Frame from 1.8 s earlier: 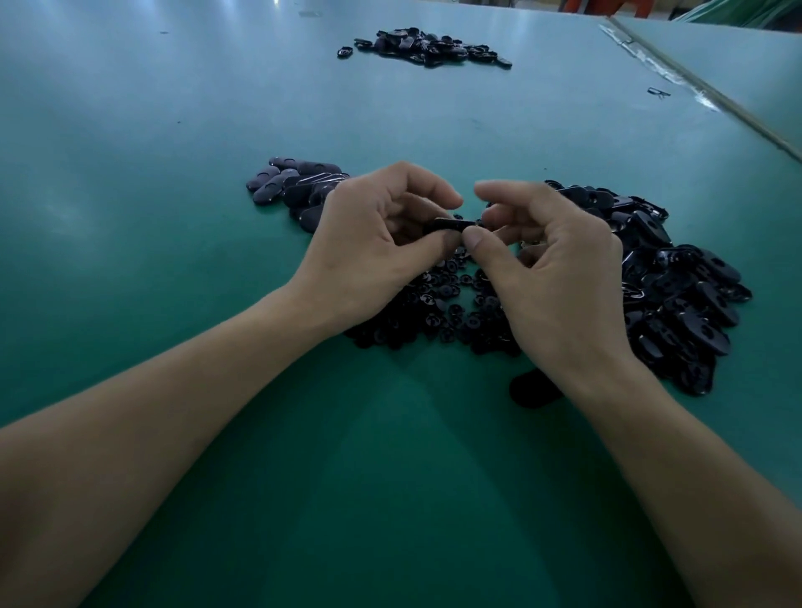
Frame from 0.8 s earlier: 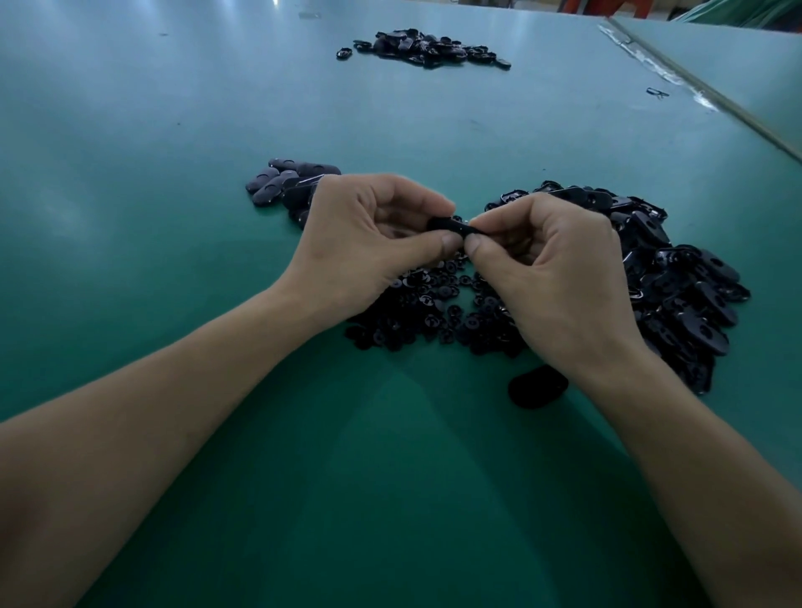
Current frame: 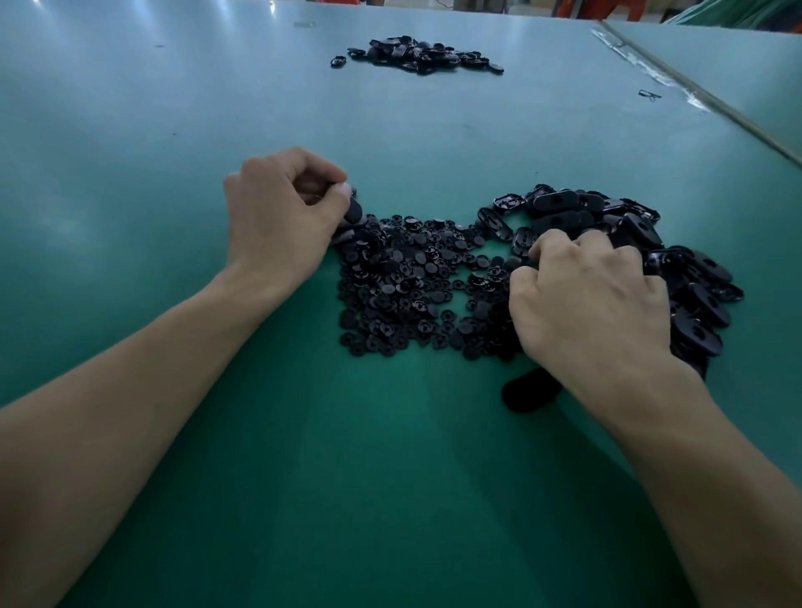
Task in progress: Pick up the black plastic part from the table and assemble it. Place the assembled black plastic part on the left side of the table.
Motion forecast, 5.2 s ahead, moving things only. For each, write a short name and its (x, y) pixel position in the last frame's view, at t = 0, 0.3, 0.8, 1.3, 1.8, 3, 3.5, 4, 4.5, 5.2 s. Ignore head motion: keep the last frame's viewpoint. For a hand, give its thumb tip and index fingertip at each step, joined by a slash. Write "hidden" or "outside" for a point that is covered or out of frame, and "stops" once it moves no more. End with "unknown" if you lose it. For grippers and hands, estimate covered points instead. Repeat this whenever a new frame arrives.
black oval plastic part: hidden hidden hidden hidden (500, 265) (450, 229) (427, 208) (415, 200) (420, 217) (453, 229)
left hand: (344, 179)/(348, 174) (343, 194)/(344, 179) (390, 187)/(390, 193) (411, 206)/(407, 216) (422, 217)/(414, 226) (446, 232)/(453, 206) (439, 207)/(427, 208) (431, 201)/(427, 179) (418, 201)/(416, 181) (445, 228)/(448, 205)
right hand: (532, 265)/(544, 262) (536, 268)/(536, 256) (522, 250)/(522, 267) (516, 239)/(496, 236) (485, 265)/(488, 251) (470, 227)/(466, 210) (466, 264)/(474, 259) (479, 245)/(479, 254) (472, 251)/(456, 243) (467, 227)/(471, 217)

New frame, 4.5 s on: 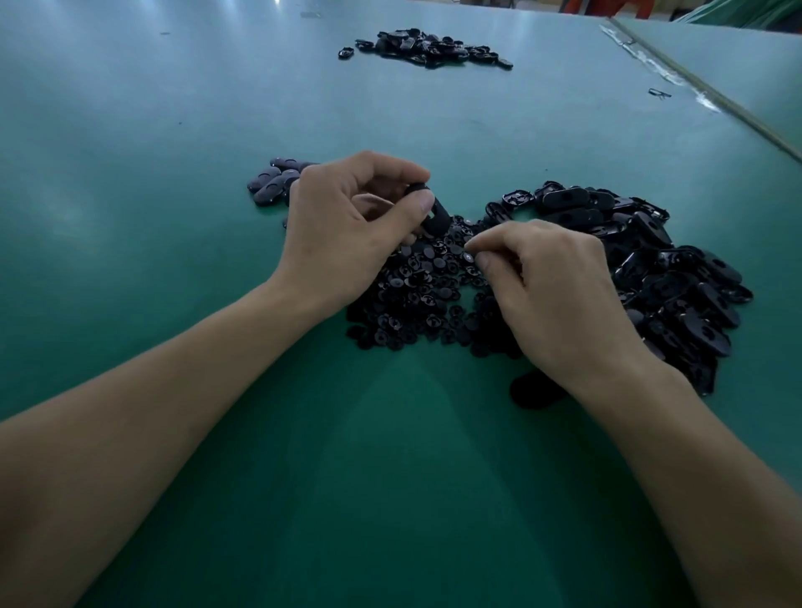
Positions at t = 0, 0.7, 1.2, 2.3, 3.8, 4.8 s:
black oval plastic part: (430, 211) (464, 223) (457, 224) (464, 231) (339, 197) hidden
left hand: (428, 194)/(427, 174) (455, 222)/(459, 198) (455, 233)/(464, 209) (463, 241)/(468, 197) (349, 192)/(358, 175) (447, 201)/(468, 200)
right hand: (481, 246)/(465, 238) (477, 222)/(482, 212) (469, 234)/(469, 222) (475, 234)/(475, 224) (490, 300)/(485, 295) (459, 236)/(475, 189)

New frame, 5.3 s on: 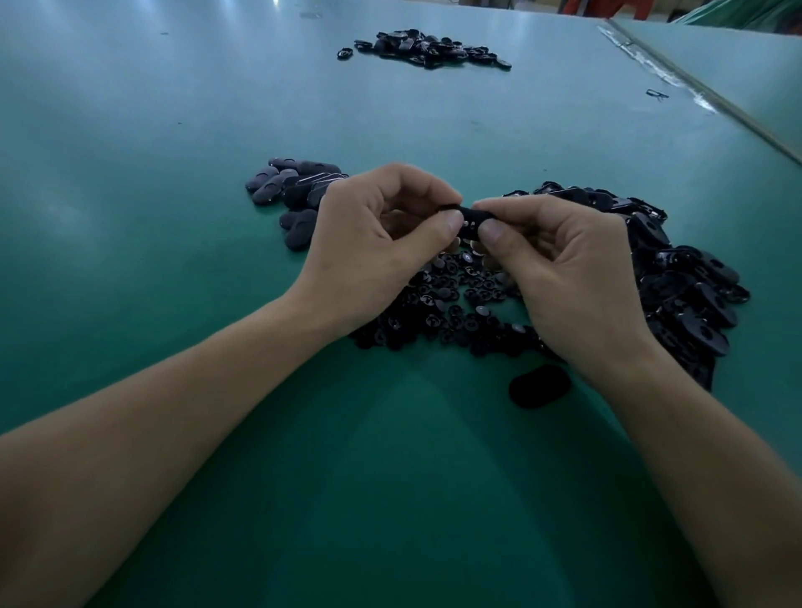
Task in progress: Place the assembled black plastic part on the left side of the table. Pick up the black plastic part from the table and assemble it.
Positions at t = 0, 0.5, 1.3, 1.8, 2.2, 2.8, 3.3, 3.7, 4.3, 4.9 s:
black oval plastic part: (467, 222) (442, 205) (440, 216) (442, 217) (457, 229) (454, 228) (458, 231) (454, 228) (460, 227) (461, 231)
left hand: (455, 219)/(455, 206) (459, 208)/(455, 190) (436, 206)/(430, 190) (438, 218)/(428, 204) (450, 228)/(451, 209) (457, 236)/(460, 217) (461, 240)/(463, 218) (463, 235)/(461, 212) (460, 239)/(458, 204) (464, 245)/(460, 215)
right hand: (480, 226)/(474, 205) (470, 256)/(467, 247) (465, 272)/(466, 273) (491, 234)/(472, 220) (485, 231)/(472, 223) (472, 236)/(466, 229) (473, 238)/(468, 231) (473, 235)/(466, 221) (474, 235)/(472, 219) (469, 238)/(470, 235)

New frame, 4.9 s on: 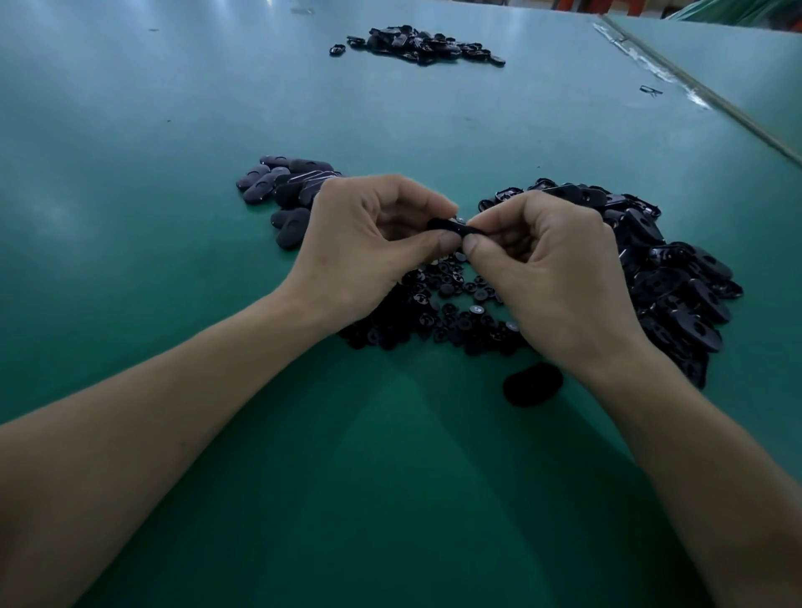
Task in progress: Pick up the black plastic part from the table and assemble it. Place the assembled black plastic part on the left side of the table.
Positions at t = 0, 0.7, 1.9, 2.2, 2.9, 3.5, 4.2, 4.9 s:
black oval plastic part: (456, 228) (456, 229) (330, 187) hidden hidden hidden hidden hidden
black oval plastic part: hidden hidden hidden hidden (511, 256) (493, 251) (467, 244) (458, 223)
left hand: (459, 242)/(455, 212) (450, 235)/(448, 215) (353, 166)/(350, 168) (402, 184)/(402, 183) (420, 210)/(424, 211) (456, 201)/(465, 221) (452, 218)/(453, 230) (456, 232)/(443, 222)
right hand: (464, 236)/(465, 233) (482, 225)/(470, 213) (517, 244)/(510, 234) (507, 250)/(509, 253) (507, 253)/(479, 235) (466, 233)/(470, 225) (462, 249)/(472, 244) (478, 221)/(474, 205)

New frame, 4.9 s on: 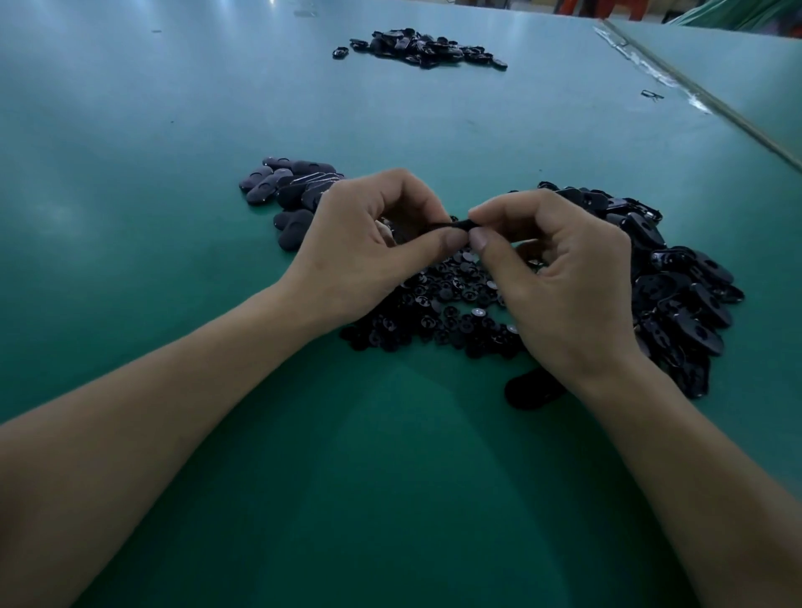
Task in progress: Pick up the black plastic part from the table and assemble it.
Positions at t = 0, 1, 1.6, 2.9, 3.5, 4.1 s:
black oval plastic part: (459, 226) (399, 223) (422, 215) (457, 228) (443, 219) (456, 222)
left hand: (457, 235)/(443, 225) (447, 207)/(441, 208) (435, 204)/(422, 189) (450, 231)/(461, 211) (454, 229)/(452, 202) (455, 237)/(444, 209)
right hand: (478, 224)/(475, 208) (495, 228)/(492, 240) (472, 238)/(468, 234) (470, 229)/(476, 225) (470, 231)/(462, 211) (470, 233)/(466, 210)

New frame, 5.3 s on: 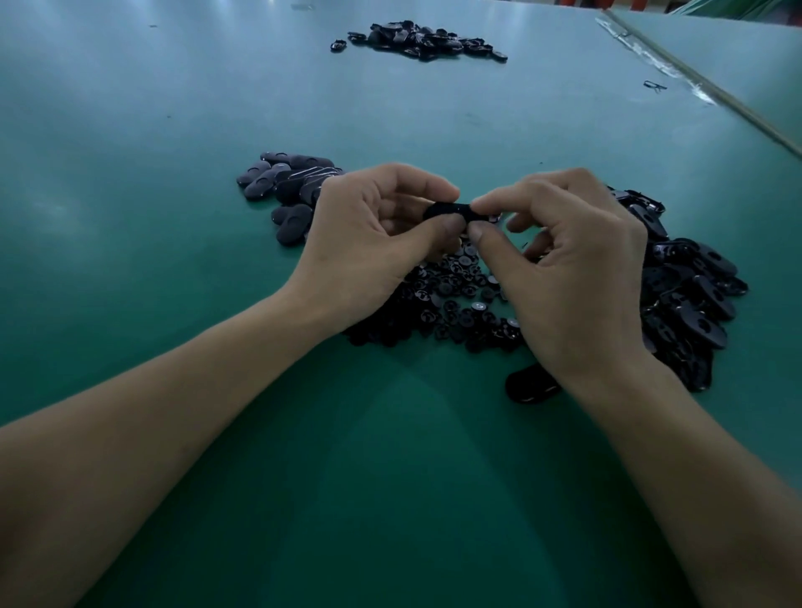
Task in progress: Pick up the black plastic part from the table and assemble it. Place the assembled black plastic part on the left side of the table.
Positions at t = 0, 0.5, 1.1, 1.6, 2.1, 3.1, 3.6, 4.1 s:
black oval plastic part: (456, 213) (450, 214) (457, 216) (459, 218) (459, 221) (345, 164) hidden hidden
black oval plastic part: hidden hidden hidden hidden hidden hidden (511, 193) (474, 211)
left hand: (455, 228)/(451, 202) (447, 226)/(454, 209) (452, 229)/(451, 194) (457, 233)/(452, 199) (457, 234)/(453, 201) (340, 149)/(342, 140) (333, 159)/(332, 143) (452, 212)/(457, 196)
right hand: (480, 220)/(474, 203) (475, 223)/(470, 219) (467, 228)/(471, 202) (475, 221)/(477, 211) (471, 225)/(475, 221) (506, 222)/(468, 190) (531, 179)/(510, 162) (467, 213)/(471, 194)

